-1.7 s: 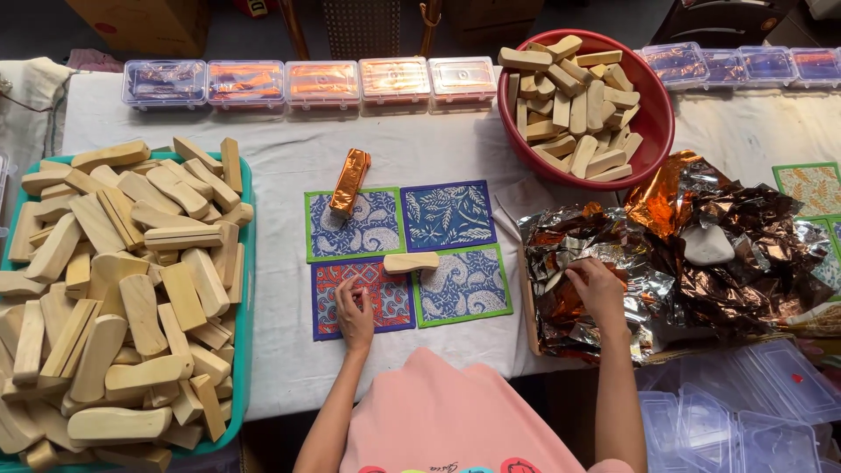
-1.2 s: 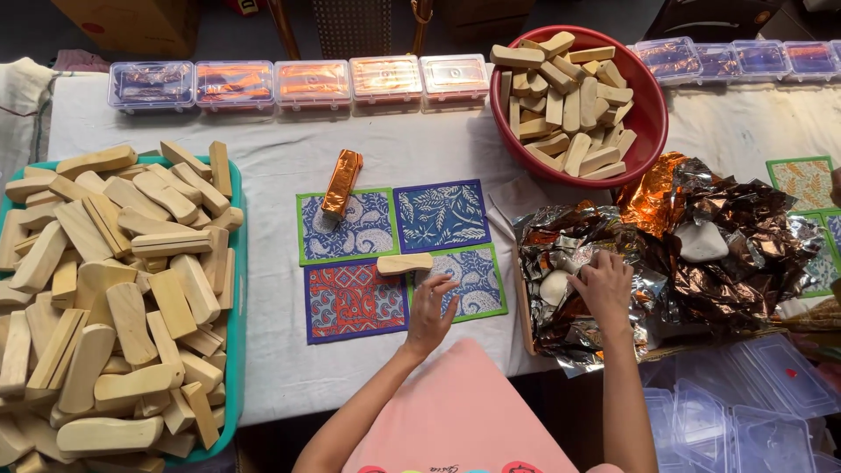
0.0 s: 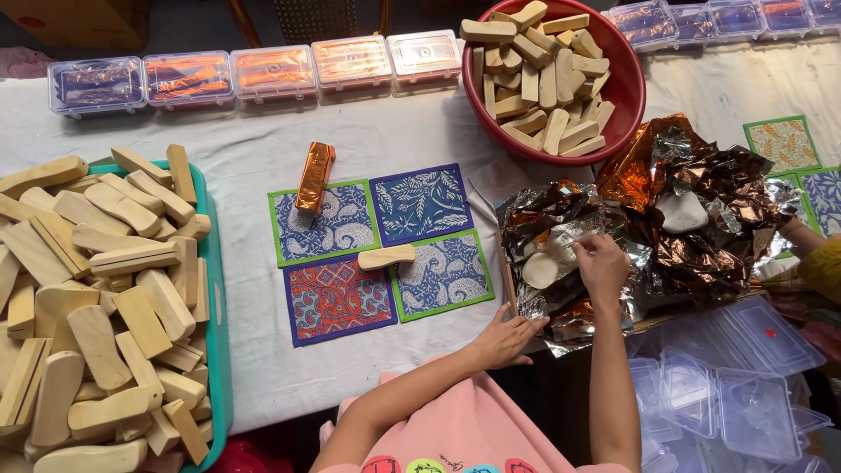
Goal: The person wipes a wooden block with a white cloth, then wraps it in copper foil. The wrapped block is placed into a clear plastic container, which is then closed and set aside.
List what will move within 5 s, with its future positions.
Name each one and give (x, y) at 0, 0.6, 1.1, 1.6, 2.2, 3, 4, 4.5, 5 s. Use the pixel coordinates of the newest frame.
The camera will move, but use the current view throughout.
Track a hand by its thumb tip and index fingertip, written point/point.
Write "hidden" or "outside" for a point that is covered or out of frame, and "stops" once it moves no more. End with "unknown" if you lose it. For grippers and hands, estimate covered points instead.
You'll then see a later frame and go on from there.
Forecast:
wooden block: (386, 258) (386, 258) hidden hidden hidden hidden hidden (397, 265) (414, 262)
copper foil sheet: (568, 246) (526, 236) (406, 252) (383, 255) (357, 252) (378, 253) (375, 228) (340, 239) (346, 239)
left hand: (531, 364)/(546, 316) (511, 312)/(505, 283) (389, 264)/(386, 268) (411, 281)/(392, 259) (370, 252)/(382, 254) (368, 261)/(373, 260) (397, 288)/(399, 258) (373, 272)/(376, 261) (378, 282)/(377, 270)
right hand: (572, 244)/(579, 245) (577, 221)/(575, 224) (452, 236)/(450, 230) (423, 251)/(420, 240) (398, 277)/(387, 261) (415, 258)/(408, 232) (412, 250)/(412, 238) (414, 254)/(412, 232) (423, 278)/(423, 253)

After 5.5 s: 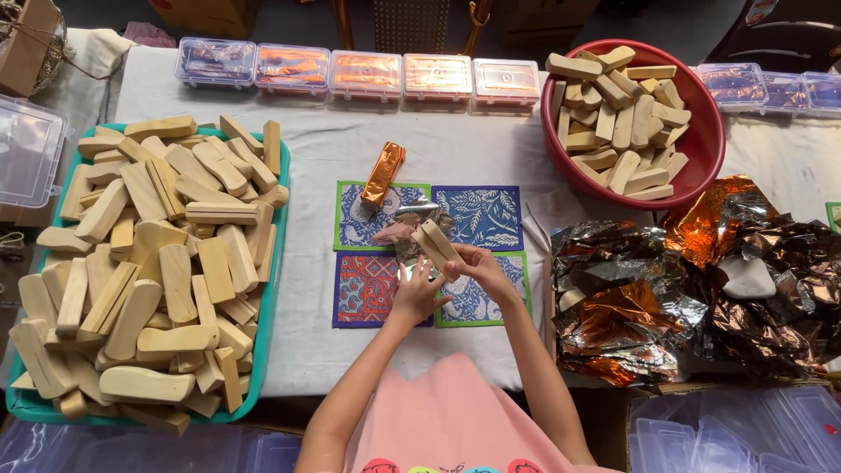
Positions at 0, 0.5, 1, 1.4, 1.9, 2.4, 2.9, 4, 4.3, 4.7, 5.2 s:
wooden block: (438, 246) (425, 249) (406, 253) (432, 253) (432, 259) (432, 256) (432, 258) (437, 253) (438, 258) (439, 263) (433, 264)
copper foil sheet: (413, 236) (419, 220) (420, 221) (422, 224) (420, 220) (420, 220) (420, 220) (420, 220) (420, 220) (430, 226) (430, 235)
left hand: (452, 297)/(444, 268) (449, 312)/(450, 279) (443, 326)/(455, 290) (437, 327)/(453, 294) (427, 275)/(419, 245) (422, 273)/(414, 242) (416, 274)/(409, 245) (427, 275)/(423, 272) (429, 274)/(425, 268) (429, 281)/(429, 261) (429, 266)/(428, 256)
right hand: (451, 262)/(442, 246) (434, 263)/(431, 243) (416, 263)/(409, 248) (441, 259)/(446, 242) (443, 261)/(437, 245) (451, 269)/(442, 239) (448, 270)/(448, 243) (443, 269)/(444, 237) (449, 272)/(444, 242) (449, 279)/(448, 252) (451, 267)/(449, 250)

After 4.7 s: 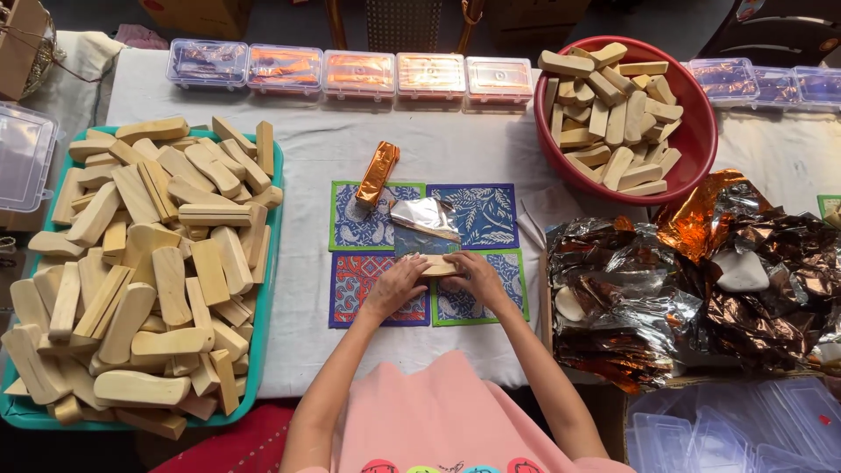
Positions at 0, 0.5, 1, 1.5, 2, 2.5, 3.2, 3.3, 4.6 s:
copper foil sheet: (426, 229) (426, 238) (423, 235) (422, 232) (422, 229) (420, 235) (424, 239) (424, 240) (429, 253)
left hand: (425, 284)/(426, 264) (425, 268)/(424, 258) (423, 259)/(421, 250) (426, 266)/(421, 255) (416, 272)/(422, 240) (419, 270)/(417, 244) (412, 235)/(394, 207) (415, 239)/(400, 217) (418, 249)/(418, 243)
right hand: (446, 282)/(444, 255) (447, 270)/(445, 252) (447, 256)/(446, 254) (445, 253)/(443, 253) (444, 237)/(445, 233) (441, 269)/(434, 240) (443, 271)/(437, 243) (443, 271)/(437, 243) (448, 253)/(440, 242)

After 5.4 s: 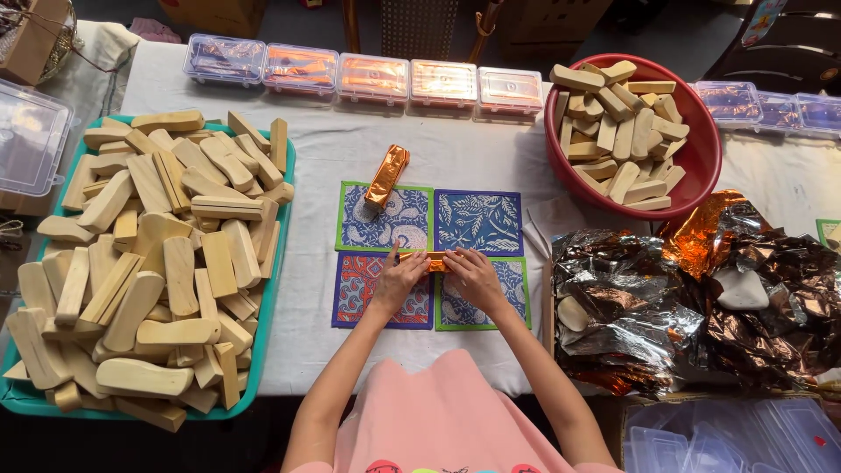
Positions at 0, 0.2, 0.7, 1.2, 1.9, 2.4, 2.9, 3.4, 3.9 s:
right hand: (450, 276)/(446, 258) (456, 269)/(448, 254) (452, 262)/(448, 253) (473, 245)/(473, 251) (438, 285)/(445, 249) (430, 295)/(439, 255) (434, 298)/(445, 254) (465, 249)/(480, 239) (482, 256)/(491, 246)

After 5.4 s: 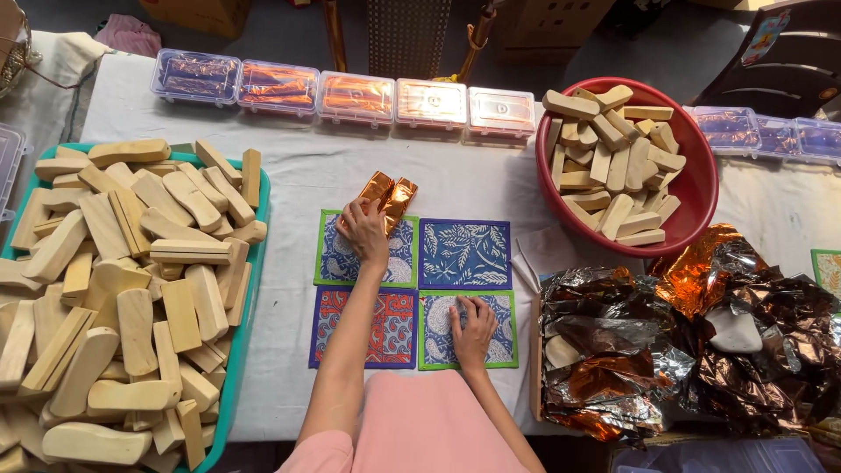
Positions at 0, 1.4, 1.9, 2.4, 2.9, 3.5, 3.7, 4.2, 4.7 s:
left hand: (383, 215)/(375, 207) (393, 229)/(354, 187) (439, 319)/(422, 286) (423, 354)/(416, 324) (421, 360)/(414, 327) (417, 364)/(415, 330) (417, 364)/(415, 331) (415, 364)/(414, 331) (416, 357)/(416, 326)
right hand: (451, 309)/(461, 296) (451, 308)/(461, 296) (450, 310)/(460, 298) (449, 313)/(459, 300) (470, 355)/(471, 338) (616, 377)/(632, 368) (662, 445)/(718, 463) outside outside

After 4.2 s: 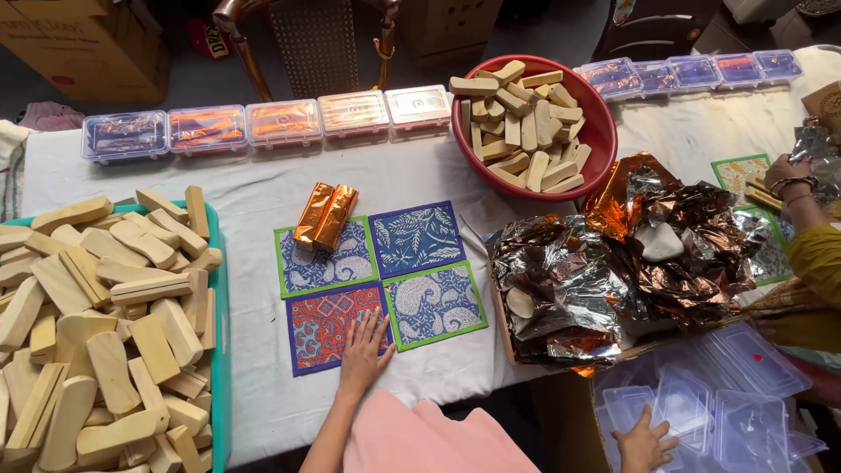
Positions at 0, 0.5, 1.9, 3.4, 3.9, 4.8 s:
clear plastic container: (629, 413) (635, 422) (431, 306) hidden hidden hidden
left hand: (395, 346)/(386, 315) (394, 339)/(387, 311) (400, 316)/(393, 291) unknown
right hand: (612, 430)/(652, 404) (631, 456)/(669, 440) (441, 311)/(446, 279) (518, 320)/(522, 306) (631, 395)/(684, 415) (632, 392)/(645, 386)

